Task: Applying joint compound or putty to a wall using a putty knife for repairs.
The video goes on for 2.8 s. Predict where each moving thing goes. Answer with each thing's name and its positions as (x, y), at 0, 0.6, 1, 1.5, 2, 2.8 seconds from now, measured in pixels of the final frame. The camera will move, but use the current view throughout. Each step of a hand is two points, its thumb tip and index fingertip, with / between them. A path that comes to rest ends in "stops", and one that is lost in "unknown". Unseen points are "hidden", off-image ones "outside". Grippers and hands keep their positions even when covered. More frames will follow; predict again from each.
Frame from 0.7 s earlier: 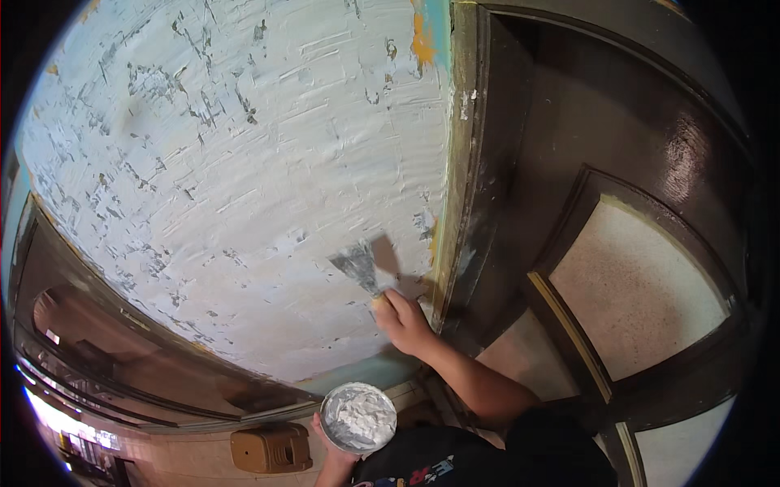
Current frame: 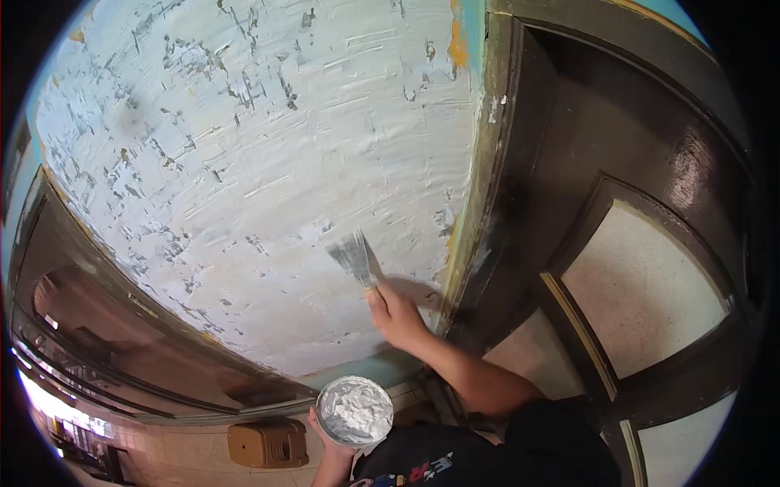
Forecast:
metal putty knife with yellow handle: (361, 267) (348, 357) (356, 348) (348, 357) (353, 372) (396, 269)
round cup of white putty: (355, 412) (330, 389) (324, 397) (329, 395) (349, 408) (359, 412)
left hand: (308, 408)/(343, 388) (282, 392)/(313, 368) (276, 398)/(311, 370) (286, 404)/(315, 372) (303, 397)/(339, 380) (316, 402)/(353, 387)
right hand: (372, 300)/(376, 306) (367, 356)/(382, 356) (378, 354)/(387, 355) (368, 369)/(372, 359) (372, 375)/(372, 376) (403, 299)/(411, 286)

